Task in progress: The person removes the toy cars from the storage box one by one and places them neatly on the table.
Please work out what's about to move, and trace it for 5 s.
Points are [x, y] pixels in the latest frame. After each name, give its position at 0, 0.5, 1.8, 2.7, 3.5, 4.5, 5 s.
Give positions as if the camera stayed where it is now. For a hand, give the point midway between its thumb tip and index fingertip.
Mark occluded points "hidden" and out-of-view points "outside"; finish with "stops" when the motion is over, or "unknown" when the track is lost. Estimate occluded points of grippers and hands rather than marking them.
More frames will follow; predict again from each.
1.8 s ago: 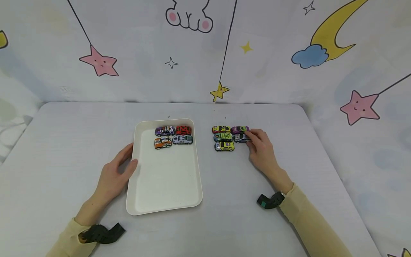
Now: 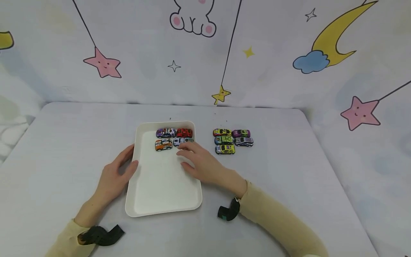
white and gray toy car: [183, 141] [182, 143] [179, 150] [186, 143] [206, 147] [245, 146] [245, 149]
right hand: [180, 160] [181, 146] [181, 148] [189, 143] [210, 147] [250, 146] [249, 148]

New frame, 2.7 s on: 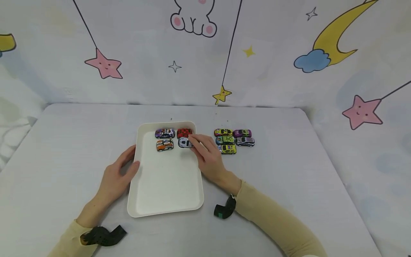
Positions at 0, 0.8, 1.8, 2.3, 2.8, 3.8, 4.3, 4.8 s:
white and gray toy car: [187, 143] [207, 147] [246, 146] stops
right hand: [190, 143] [211, 148] [251, 146] [251, 148] [251, 148] [248, 148] [215, 163] [188, 148]

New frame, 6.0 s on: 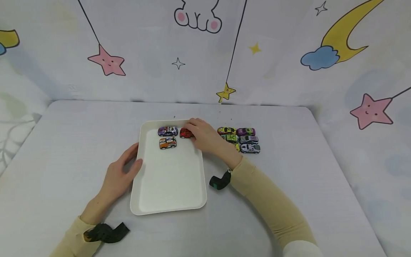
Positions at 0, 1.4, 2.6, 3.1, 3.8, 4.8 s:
red toy car: [187, 133] [185, 132] [217, 134] [242, 131] [263, 129] [262, 132]
right hand: [188, 132] [187, 132] [222, 133] [247, 130] [268, 128] [268, 132]

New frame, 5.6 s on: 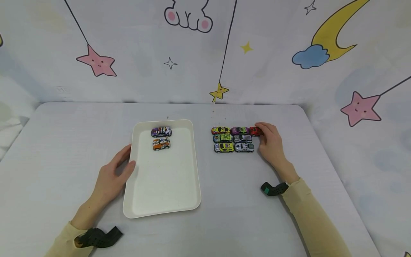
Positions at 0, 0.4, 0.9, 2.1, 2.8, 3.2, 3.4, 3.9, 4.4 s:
orange and white toy car: [161, 144] [161, 144] [161, 144] [161, 144] [162, 146] [163, 146] [163, 146] [163, 144] [170, 134]
right hand: [261, 129] [261, 129] [260, 128] [169, 145] [166, 145] [167, 145] [166, 146] [166, 143] [176, 136]

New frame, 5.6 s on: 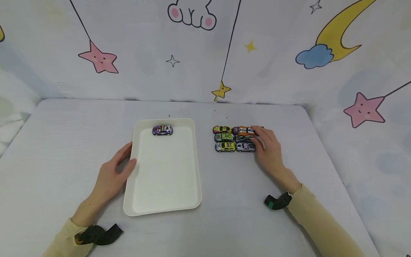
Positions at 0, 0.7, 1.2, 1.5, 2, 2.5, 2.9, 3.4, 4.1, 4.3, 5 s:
orange and white toy car: [247, 131] [259, 134] [265, 137] [263, 139] stops
right hand: [254, 133] [267, 134] [273, 137] [273, 139] [270, 140] [270, 140] [270, 140] [270, 139] [268, 134] [255, 134] [198, 130]

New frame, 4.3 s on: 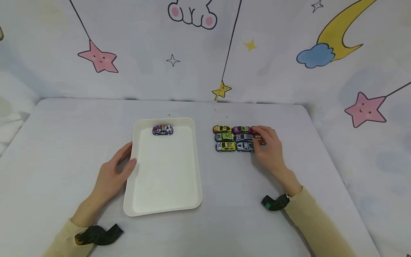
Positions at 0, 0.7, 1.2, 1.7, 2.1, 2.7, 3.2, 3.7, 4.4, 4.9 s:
purple and white toy car: [163, 130] [163, 130] [163, 130] [161, 131] [163, 134] [164, 141] [168, 144] [172, 148] [175, 151] [191, 146]
right hand: [256, 134] [199, 130] [167, 130] [166, 132] [168, 136] [169, 142] [173, 144] [178, 148] [181, 151] [198, 147]

